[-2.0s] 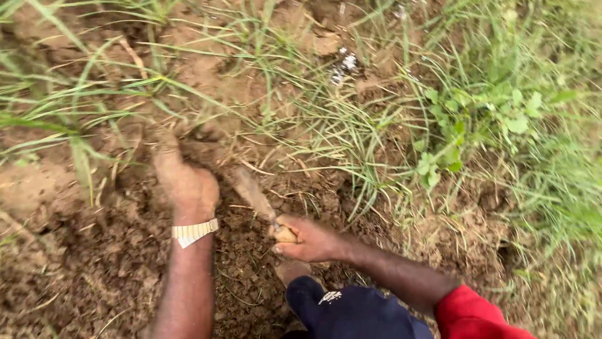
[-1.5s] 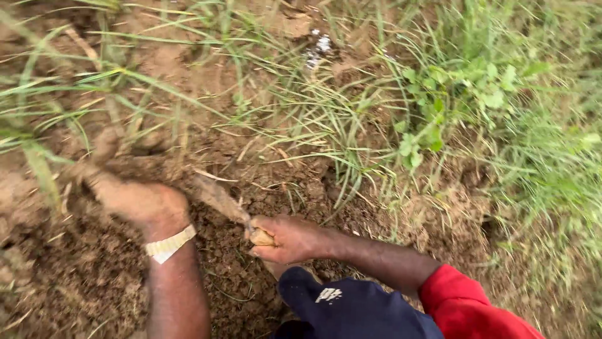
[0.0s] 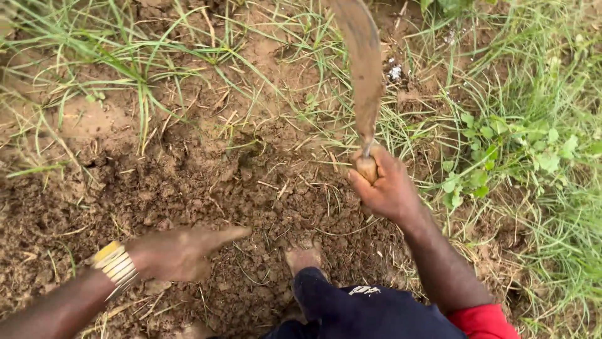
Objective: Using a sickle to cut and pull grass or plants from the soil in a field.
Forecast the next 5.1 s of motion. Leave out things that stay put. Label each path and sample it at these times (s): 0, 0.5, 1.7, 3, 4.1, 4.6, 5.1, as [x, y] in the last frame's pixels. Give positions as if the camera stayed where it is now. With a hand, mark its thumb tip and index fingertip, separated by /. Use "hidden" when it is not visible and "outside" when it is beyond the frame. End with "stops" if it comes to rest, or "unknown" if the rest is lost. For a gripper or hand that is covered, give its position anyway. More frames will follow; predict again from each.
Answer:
sickle with wooden handle: [367, 94] [341, 157] [311, 163] [327, 176] [288, 156] [318, 170] [296, 119]
left hand: [210, 273]/[245, 234] [204, 208]/[196, 210] [261, 128]/[259, 126] [234, 118]/[235, 113] [219, 111]/[217, 106] [234, 131]/[238, 134] [235, 58]/[230, 60]
right hand: [353, 172]/[357, 160] [348, 221]/[345, 206] [325, 220]/[329, 212] [342, 232]/[349, 211] [298, 210]/[308, 188] [322, 224]/[329, 204] [294, 168]/[311, 142]

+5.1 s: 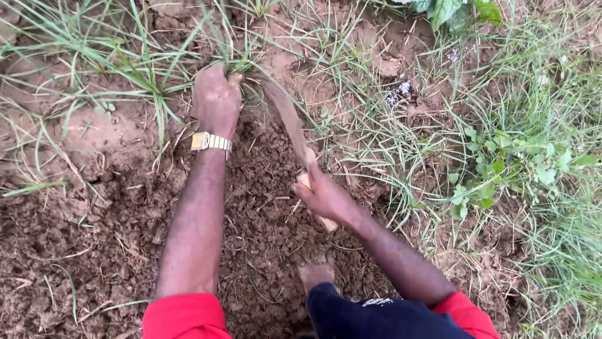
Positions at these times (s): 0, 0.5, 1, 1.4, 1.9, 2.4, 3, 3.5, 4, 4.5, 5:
sickle with wooden handle: [295, 137] [299, 169] [300, 112] [287, 104] [344, 140] [314, 93] [306, 141] [308, 52] [308, 75] [350, 125] [317, 163]
bunch of green grass: [237, 64] [225, 77] [229, 50] [240, 46] [327, 173] [257, 29] [253, 46] outside outside [218, 78] [112, 160]
left hand: [234, 76]/[229, 78] [226, 91]/[223, 88] [242, 67]/[235, 70] [238, 60]/[236, 50] [306, 150]/[320, 149] [249, 33]/[241, 34] [231, 55]/[230, 51] outside outside [239, 88]/[244, 84] [154, 142]/[146, 139]
right hand: [295, 186]/[310, 159] [307, 220]/[318, 194] [303, 166]/[316, 141] [291, 155]/[300, 125] [336, 194]/[347, 167] [317, 149]/[331, 118] [317, 191]/[320, 162] [310, 107]/[327, 81] [310, 134]/[316, 106] [344, 179]/[359, 150] [324, 220]/[335, 187]

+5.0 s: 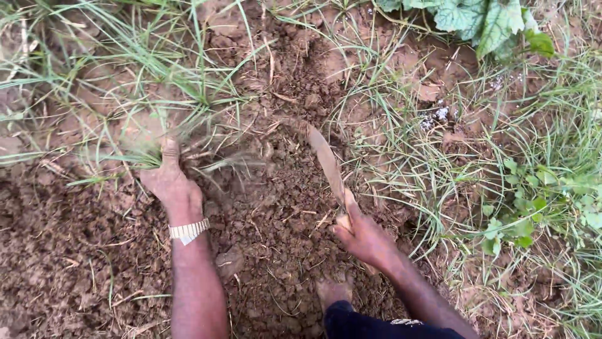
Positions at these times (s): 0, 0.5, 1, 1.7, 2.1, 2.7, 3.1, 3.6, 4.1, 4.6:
sickle with wooden handle: [333, 175] [288, 122] [336, 205] [269, 135] [298, 179] [298, 169] [341, 144] [311, 82] [349, 133] [307, 160]
bunch of green grass: [155, 151] [232, 78] [197, 147] [220, 83] [224, 94] [208, 96] [152, 94] [241, 28] [196, 49] [74, 106]
left hand: [190, 140]/[184, 138] [241, 90]/[226, 85] [198, 144]/[198, 139] [221, 98]/[208, 89] [212, 101]/[217, 96] [194, 117]/[206, 107] [171, 106]/[167, 96] [240, 49]/[236, 54] [226, 70]/[224, 75] [70, 145]/[50, 156]
right hand: [335, 229]/[349, 200] [299, 174]/[306, 146] [342, 255]/[352, 229] [282, 176]/[290, 154] [312, 223]/[319, 199] [310, 219]/[314, 192] [342, 201]/[358, 177] [322, 132]/[334, 112] [350, 192]/[363, 176] [319, 213]/[333, 186]

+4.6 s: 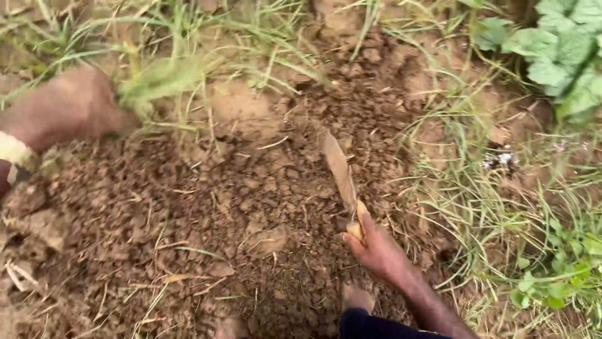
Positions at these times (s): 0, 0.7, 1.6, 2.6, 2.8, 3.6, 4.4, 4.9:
sickle with wooden handle: [344, 184] [288, 171] [273, 179] [313, 179] [274, 185] [303, 167] [240, 135] [260, 155]
bunch of green grass: [155, 85] [185, 125] [207, 123] [160, 138] [175, 129] [88, 94] [175, 88] [172, 90]
left hand: [141, 119]/[119, 125] [195, 145]/[184, 132] [210, 144]/[190, 131] [179, 149]/[174, 139] [185, 145]/[180, 133] [109, 105]/[101, 109] [163, 109]/[161, 101] [161, 122]/[154, 100]
right hand: [348, 236]/[362, 213] [299, 222]/[309, 203] [286, 221]/[292, 200] [317, 235]/[331, 211] [298, 242]/[305, 224] [317, 227]/[333, 196] [259, 183]/[267, 158] [265, 208]/[274, 182]

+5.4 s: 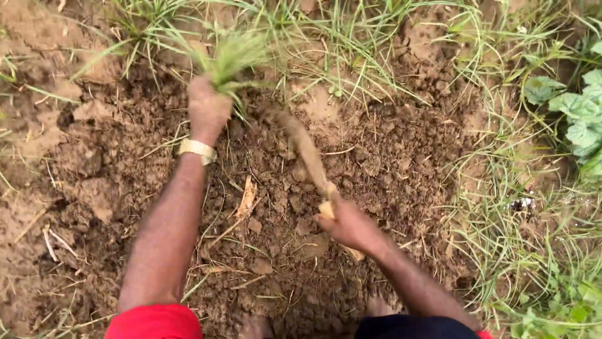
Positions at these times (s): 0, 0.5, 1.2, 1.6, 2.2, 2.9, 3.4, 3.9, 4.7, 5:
sickle with wooden handle: [314, 166] [293, 138] [323, 157] [325, 115] [319, 115] [341, 115] [335, 119] [330, 143] [337, 115] [355, 129]
bunch of green grass: [226, 64] [200, 71] [222, 135] [220, 38] [264, 44] [271, 51] [261, 50] [259, 58] [301, 65] [288, 46]
left hand: [225, 89]/[222, 80] [213, 87]/[201, 81] [233, 157]/[234, 125] [226, 61]/[224, 56] [241, 64]/[236, 65] [265, 75]/[249, 77] [252, 73]/[239, 67] [235, 87]/[233, 92] [282, 78]/[283, 71] [278, 72]/[273, 70]
right hand: [324, 221]/[332, 197] [301, 182]/[314, 157] [330, 220]/[336, 198] [334, 167]/[343, 157] [323, 171]/[332, 154] [350, 173]/[361, 154] [341, 163]/[350, 146] [345, 186]/[349, 173] [345, 153]/[351, 145] [363, 185]/[368, 172]

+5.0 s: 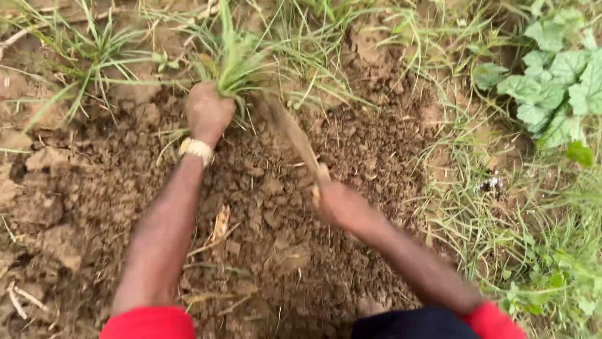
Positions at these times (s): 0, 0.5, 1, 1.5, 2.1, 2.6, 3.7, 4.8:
sickle with wooden handle: [304, 149] [350, 173] [324, 142] [359, 181] [334, 163] [345, 167] [350, 124] [331, 176]
bunch of green grass: [231, 75] [195, 98] [278, 87] [201, 77] [281, 96] [79, 132] outside [63, 205]
left hand: [224, 101]/[219, 99] [203, 121]/[201, 116] [268, 107]/[261, 99] [234, 90]/[230, 84] [267, 110]/[268, 110] [124, 154]/[110, 143] outside [66, 241]/[18, 203]
right hand: [318, 203]/[323, 190] [353, 230]/[362, 216] [332, 186]/[336, 171] [369, 239]/[374, 229] [345, 212]/[350, 200] [356, 221]/[363, 200] [385, 174]/[396, 136] [346, 232]/[357, 205]

